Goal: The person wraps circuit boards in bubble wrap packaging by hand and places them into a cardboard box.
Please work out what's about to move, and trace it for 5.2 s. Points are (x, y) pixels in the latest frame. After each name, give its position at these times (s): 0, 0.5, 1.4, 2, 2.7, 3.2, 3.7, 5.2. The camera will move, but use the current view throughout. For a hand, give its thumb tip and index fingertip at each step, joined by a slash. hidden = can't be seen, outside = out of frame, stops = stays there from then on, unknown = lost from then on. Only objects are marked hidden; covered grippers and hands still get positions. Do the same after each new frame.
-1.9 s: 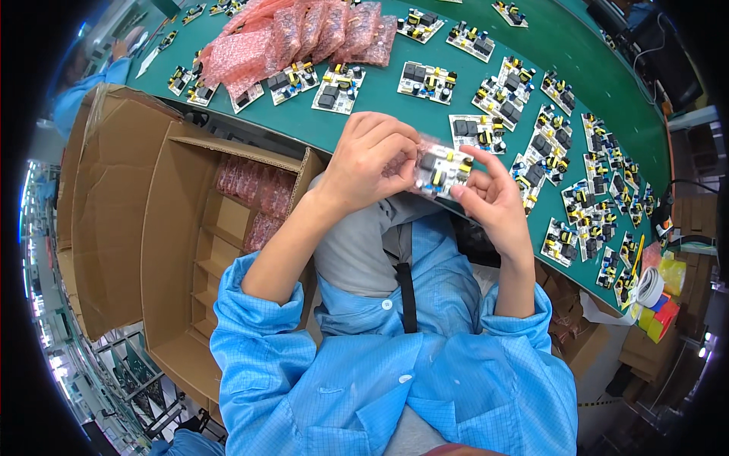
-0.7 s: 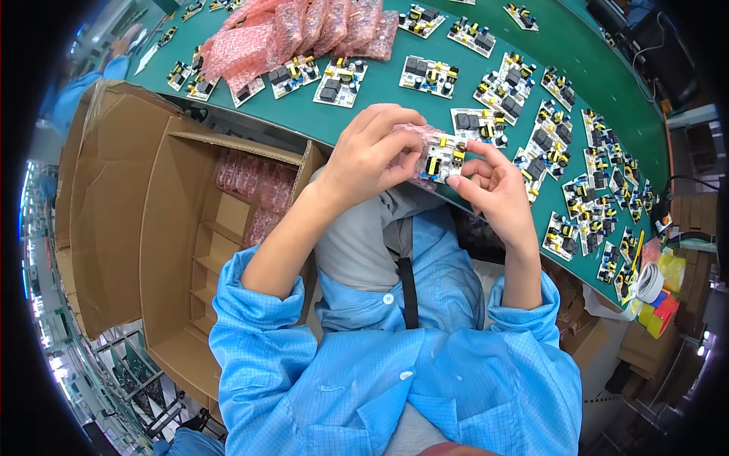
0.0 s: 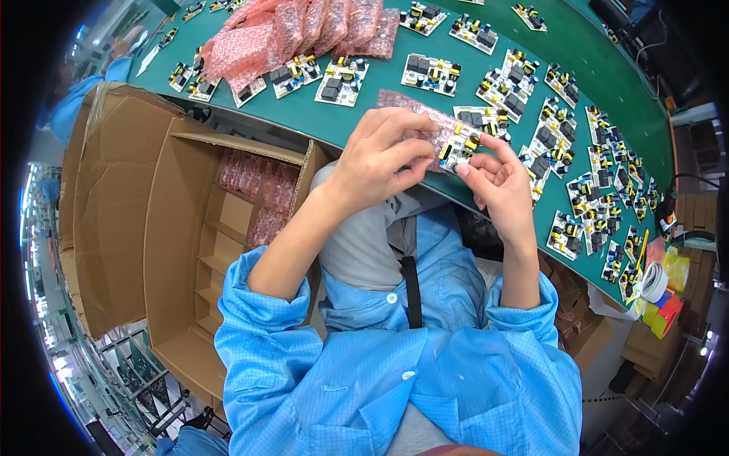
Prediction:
white circuit board: (453, 145) (437, 161) (427, 153) (419, 163) (417, 134) (340, 2) (335, 8) (335, 8)
pink bubble wrap bag: (416, 123) (421, 156) (417, 140) (414, 163) (413, 132) (340, 2) (335, 8) (335, 8)
pink bubble wrap bag: (241, 51) (241, 51) (241, 51) (241, 51) (241, 51) (237, 53) (234, 54) (413, 142)
left hand: (419, 159)/(425, 151) (421, 162)/(427, 154) (430, 179)/(437, 170) (389, 122)/(388, 82) (384, 124)/(375, 99) (285, 15)/(281, 16) (234, 67)/(223, 46) (418, 208)/(427, 145)
right hand: (459, 167)/(473, 138) (449, 182)/(461, 140) (443, 180)/(456, 139) (437, 190)/(451, 141) (451, 176)/(458, 140) (455, 186)/(450, 161) (444, 195)/(441, 177) (585, 89)/(601, 88)

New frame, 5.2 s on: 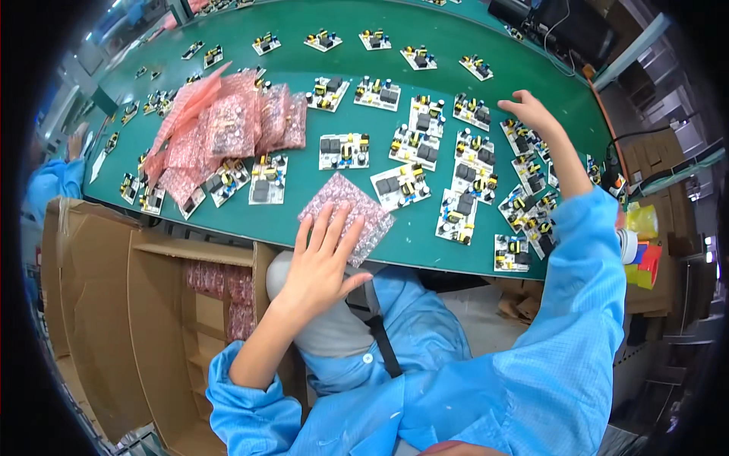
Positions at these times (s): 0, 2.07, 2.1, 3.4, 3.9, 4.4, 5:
white circuit board: (476, 67) (419, 266) (413, 257) (414, 264) (406, 224) (413, 227) (387, 209)
pink bubble wrap bag: (346, 217) (342, 219) (336, 219) (338, 241) (347, 217) (340, 220) (346, 213)
left hand: (367, 276)/(358, 218) (341, 248)/(329, 208) (338, 248)/(325, 209) (312, 229)/(320, 218) (346, 223)/(341, 214) (337, 224)/(335, 217) (342, 220)/(342, 215)
right hand: (498, 103)/(515, 94) (423, 298)/(442, 243) (422, 290)/(442, 236) (390, 276)/(403, 239) (418, 223)/(419, 195) (434, 239)/(427, 207) (403, 224)/(404, 184)

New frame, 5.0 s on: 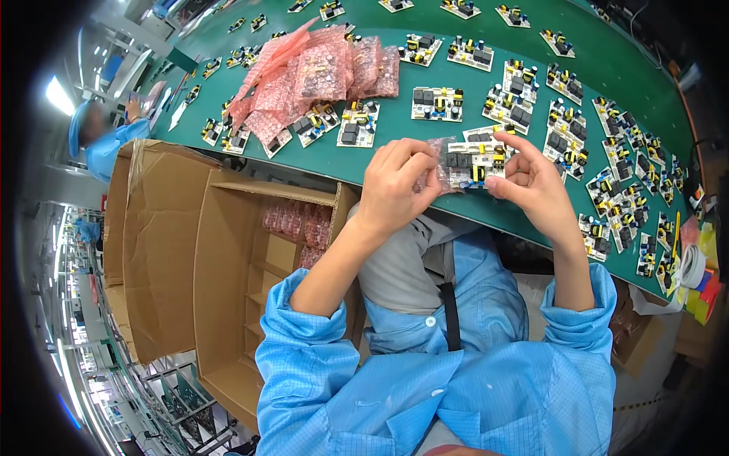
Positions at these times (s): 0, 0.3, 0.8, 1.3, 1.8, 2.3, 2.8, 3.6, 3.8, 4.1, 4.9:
white circuit board: (475, 165) (473, 174) (464, 181) (457, 164) (438, 164) (429, 199) (422, 191) (364, 66) stops
pink bubble wrap bag: (433, 165) (431, 168) (436, 177) (433, 156) (429, 161) (420, 199) (420, 190) (364, 66) stops
white circuit board: (558, 43) (558, 43) (558, 43) (558, 43) (558, 43) (558, 43) (558, 43) (558, 43) (558, 43) (558, 43) (569, 54)
left hand: (429, 172)/(429, 165) (438, 181)/(441, 174) (441, 180)/(445, 173) (445, 182)/(447, 173) (432, 174)/(415, 135) (430, 197)/(452, 166) (390, 144)/(428, 149) (316, 86)/(345, 91) (372, 117)/(411, 101) (481, 290)/(549, 246) (416, 410)/(511, 340)
right hand: (489, 183)/(494, 144) (487, 190)/(490, 151) (479, 204)/(484, 162) (475, 183)/(491, 152) (464, 184)/(480, 148) (467, 215)/(489, 189) (461, 211)/(484, 181) (587, 261)/(591, 247) (642, 190)/(645, 175) (595, 78)/(615, 70) (589, 69)/(599, 40)

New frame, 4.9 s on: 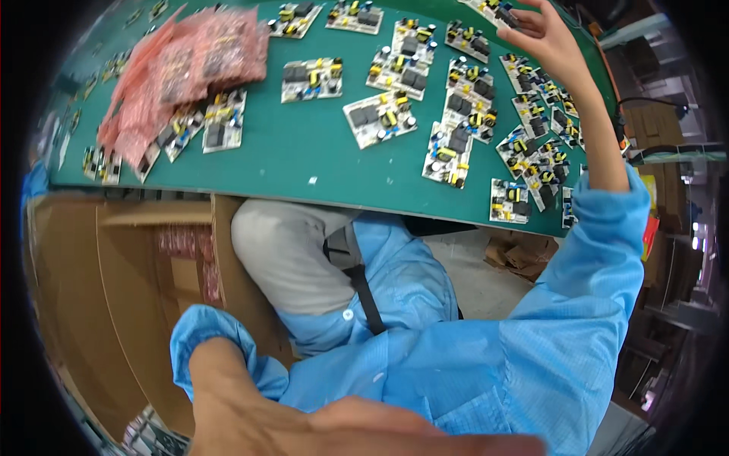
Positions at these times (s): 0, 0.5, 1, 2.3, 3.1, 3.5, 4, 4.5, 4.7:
white circuit board: (492, 9) (361, 152) (341, 149) (370, 308) (401, 272) (401, 195) (406, 157) (404, 157) (383, 161)
pink bubble wrap bag: hidden hidden hidden (144, 102) (184, 68) (307, 157) (299, 179) (306, 173) (310, 166)
left hand: outside/(436, 442) outside outside/(363, 448) (163, 84)/(159, 82) (207, 95)/(197, 90) (332, 185)/(337, 163) (326, 180)/(321, 168) (320, 167)/(320, 162) (326, 165)/(324, 158)
right hand: (505, 28)/(520, 0) (389, 179)/(365, 116) (352, 171)/(333, 114) (389, 348)/(325, 285) (410, 241)/(384, 242) (443, 187)/(424, 160) (428, 185)/(441, 154) (427, 186)/(433, 145) (405, 193)/(410, 155)

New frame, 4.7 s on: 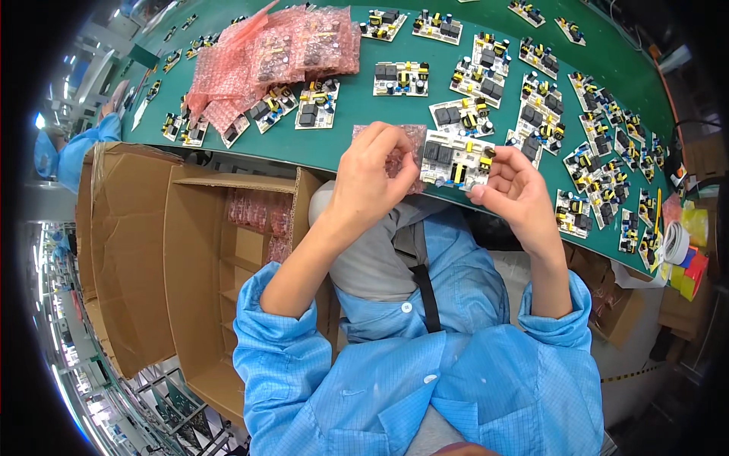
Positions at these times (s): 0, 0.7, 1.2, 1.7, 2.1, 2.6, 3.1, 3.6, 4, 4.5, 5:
white circuit board: (457, 161) (466, 175) (463, 169) (463, 157) (465, 149) (464, 160) (458, 144) (456, 135) (494, 142) (530, 151) (534, 130)
pink bubble wrap bag: (391, 155) (397, 157) (403, 157) (401, 155) (403, 155) (409, 151) (410, 141) (425, 133) (486, 145) (516, 140) (525, 122)
left hand: (405, 156)/(404, 149) (416, 163)/(412, 158) (424, 164)/(420, 158) (421, 162)/(416, 157) (411, 152)/(408, 148) (420, 155)/(419, 150) (422, 156)/(419, 149) (436, 136)/(434, 128) (495, 156)/(493, 145) (531, 150)/(534, 139) (501, 42)/(482, 21)
right hand: (476, 188)/(482, 155) (488, 187)/(491, 157) (485, 175)/(487, 140) (484, 164)/(491, 132) (485, 171)/(500, 128) (483, 177)/(494, 134) (475, 164)/(487, 125) (477, 156)/(504, 106) (508, 174)/(534, 127) (540, 170)/(550, 140) (565, 161)/(566, 137)

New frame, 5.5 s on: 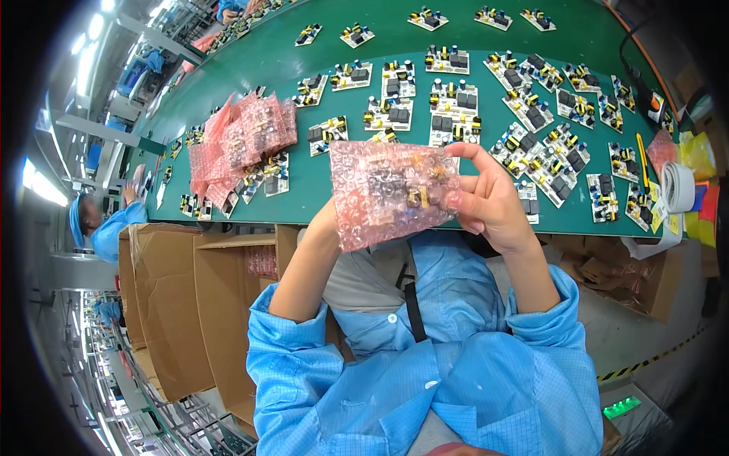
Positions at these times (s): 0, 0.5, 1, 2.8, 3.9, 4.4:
white circuit board: (404, 189) (403, 188) (370, 144) (237, 141) (247, 139) (247, 139)
pink bubble wrap bag: (393, 192) (401, 188) (367, 145) (234, 142) (247, 139) (247, 139)
white circuit board: (538, 19) (538, 19) (538, 19) (563, 32) (669, 235) (520, 310)
left hand: (390, 179)/(417, 153) (378, 165)/(397, 149) (324, 137)/(337, 130) (244, 161)/(213, 153) (382, 214)/(388, 206) (374, 200)/(379, 190)
right hand: (450, 197)/(446, 152) (427, 205)/(424, 150) (400, 151)/(404, 107) (558, 39)/(578, 44) (663, 254)/(668, 239) (528, 311)/(518, 308)

